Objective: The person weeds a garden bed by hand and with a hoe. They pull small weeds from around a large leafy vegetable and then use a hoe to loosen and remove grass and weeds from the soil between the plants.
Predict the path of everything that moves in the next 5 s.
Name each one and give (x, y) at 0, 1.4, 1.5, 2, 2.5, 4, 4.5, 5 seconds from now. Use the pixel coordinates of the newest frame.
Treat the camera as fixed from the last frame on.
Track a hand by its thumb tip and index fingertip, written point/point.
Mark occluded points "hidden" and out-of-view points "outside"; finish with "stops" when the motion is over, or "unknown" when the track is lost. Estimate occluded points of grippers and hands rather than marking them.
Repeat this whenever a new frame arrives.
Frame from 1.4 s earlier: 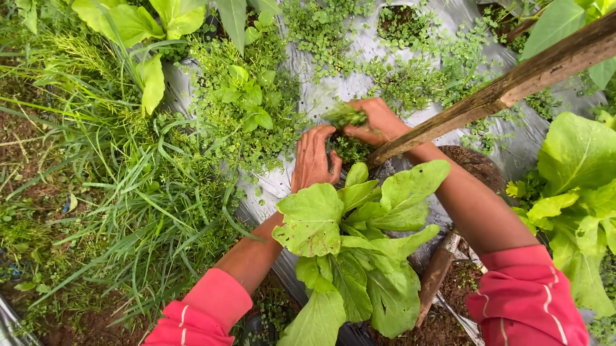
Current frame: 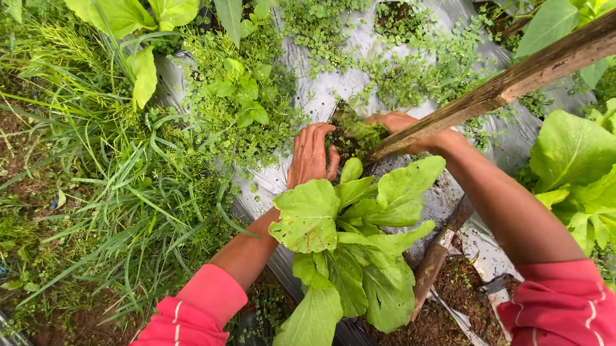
bunch of small green weeds: (356, 129) (341, 129) (344, 124) (334, 138) (334, 134) (356, 112) (336, 133) (342, 135)
right hand: (373, 138)/(347, 126) (350, 149)/(345, 135) (350, 140)/(349, 128) (346, 151)/(338, 137) (340, 153)/(340, 133) (370, 122)/(355, 102) (343, 147)/(342, 122) (356, 157)/(365, 140)

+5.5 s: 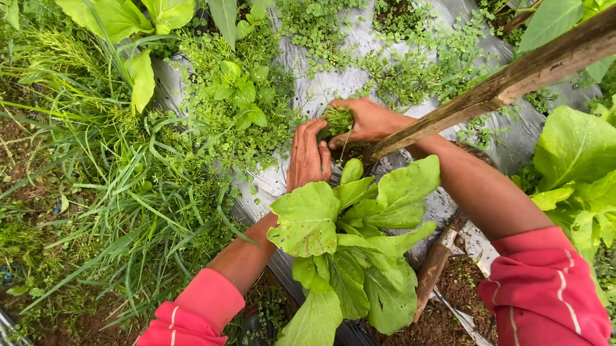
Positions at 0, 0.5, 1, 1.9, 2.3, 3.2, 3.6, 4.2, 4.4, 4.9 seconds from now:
bunch of small green weeds: (338, 119) (345, 112) (333, 125) (339, 117) (336, 116) (365, 97) (342, 104) (356, 98) (340, 106) (349, 102)
right hand: (339, 146)/(331, 107) (343, 135)/(341, 112) (336, 146)/(337, 122) (345, 134)/(346, 113) (334, 132)/(342, 113) (355, 112)/(358, 94) (341, 117)/(348, 99) (354, 114)/(353, 96) (359, 108)/(347, 95) (354, 118)/(349, 99)

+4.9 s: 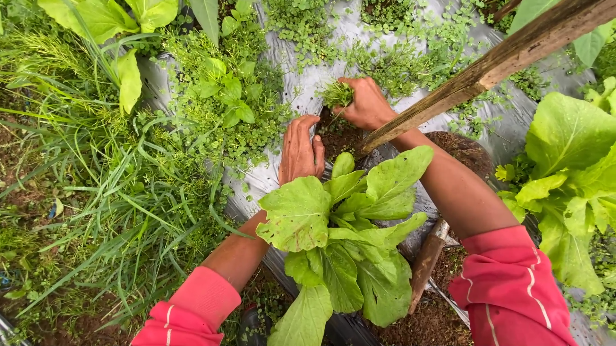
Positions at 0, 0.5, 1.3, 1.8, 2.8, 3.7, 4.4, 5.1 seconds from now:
bunch of small green weeds: (337, 94) (451, 99) outside hidden hidden hidden hidden hidden
wooden-handled sickle hoe: (441, 228) (441, 228) (441, 228) (441, 228) (454, 215) (457, 206) (450, 227) (539, 290)
left hand: (313, 137)/(319, 119) (316, 142)/(322, 123) (37, 288)/(41, 279) (250, 318)/(250, 285) (247, 253)/(240, 222) (233, 253)/(220, 224) (228, 252)/(225, 233) (223, 245)/(222, 239)
right hand: (343, 111)/(337, 92) (414, 106)/(419, 107) outside/(174, 303) (391, 325)/(397, 305) (438, 227)/(450, 229) (426, 241)/(417, 206) (438, 233)/(457, 229) (546, 284)/(525, 285)

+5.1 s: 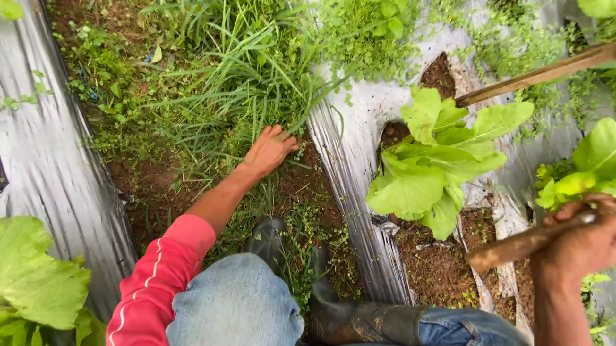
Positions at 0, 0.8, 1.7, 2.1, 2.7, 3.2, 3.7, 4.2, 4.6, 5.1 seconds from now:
wooden-handled sickle hoe: (583, 218) (314, 184) (329, 200) (343, 206) (312, 168) (304, 144) (292, 139) (299, 144) (304, 149) (308, 144)
left hand: (291, 147)/(289, 142) (288, 151)/(284, 152) (258, 162)/(255, 155) (301, 141)/(317, 122) (277, 128)/(271, 116) (262, 127)/(269, 127) (265, 129)/(269, 129) (269, 137)/(273, 134) (267, 134)/(270, 133) (263, 137)/(266, 137)
right hand: (599, 207)/(584, 204) (308, 193)/(317, 179) (320, 211)/(329, 199) (334, 207)/(340, 200) (304, 175)/(311, 163) (295, 160)/(309, 136) (288, 155)/(298, 133) (292, 160)/(307, 136) (296, 160)/(313, 139) (299, 151)/(316, 128)

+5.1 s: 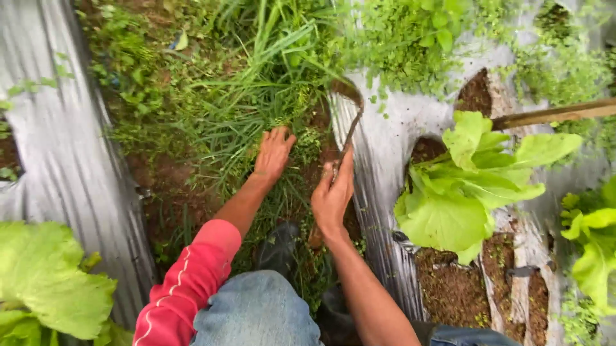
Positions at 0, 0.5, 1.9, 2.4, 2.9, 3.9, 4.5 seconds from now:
wooden-handled sickle hoe: (340, 161) (334, 150) (328, 177) (329, 188) (319, 186) (298, 225) (293, 216)
clump of grass and weeds: hidden hidden (226, 153) (226, 153) (226, 153) (211, 185) (227, 183)
left hand: (285, 141)/(287, 141) (282, 143)/(285, 142) (289, 155)/(290, 151) (273, 157)/(281, 137) (277, 149)/(279, 151) (212, 216)/(215, 186) (254, 221)/(251, 202)
right hand: (328, 166)/(348, 143) (320, 165)/(341, 146) (316, 195)/(331, 175) (316, 199)/(331, 180) (314, 196)/(324, 176) (291, 218)/(290, 230) (284, 216)/(281, 218)

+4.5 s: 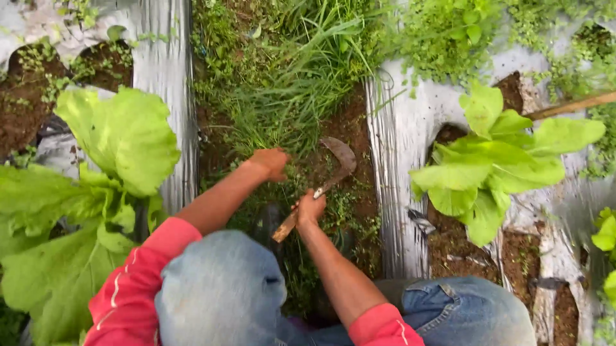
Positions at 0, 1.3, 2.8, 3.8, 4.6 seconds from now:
wooden-handled sickle hoe: (319, 192) (296, 169) (298, 169) (294, 171) (298, 155)
clump of grass and weeds: (269, 144) (269, 116) (271, 118) (256, 138) (255, 167)
left hand: (285, 179)/(285, 167) (279, 128)/(283, 121) (279, 127)/(280, 126) (253, 144)/(258, 134) (258, 177)/(256, 170)
right hand: (310, 190)/(308, 193) (291, 167)/(291, 169) (288, 173)/(287, 174) (289, 175)/(292, 174) (290, 157)/(292, 160)

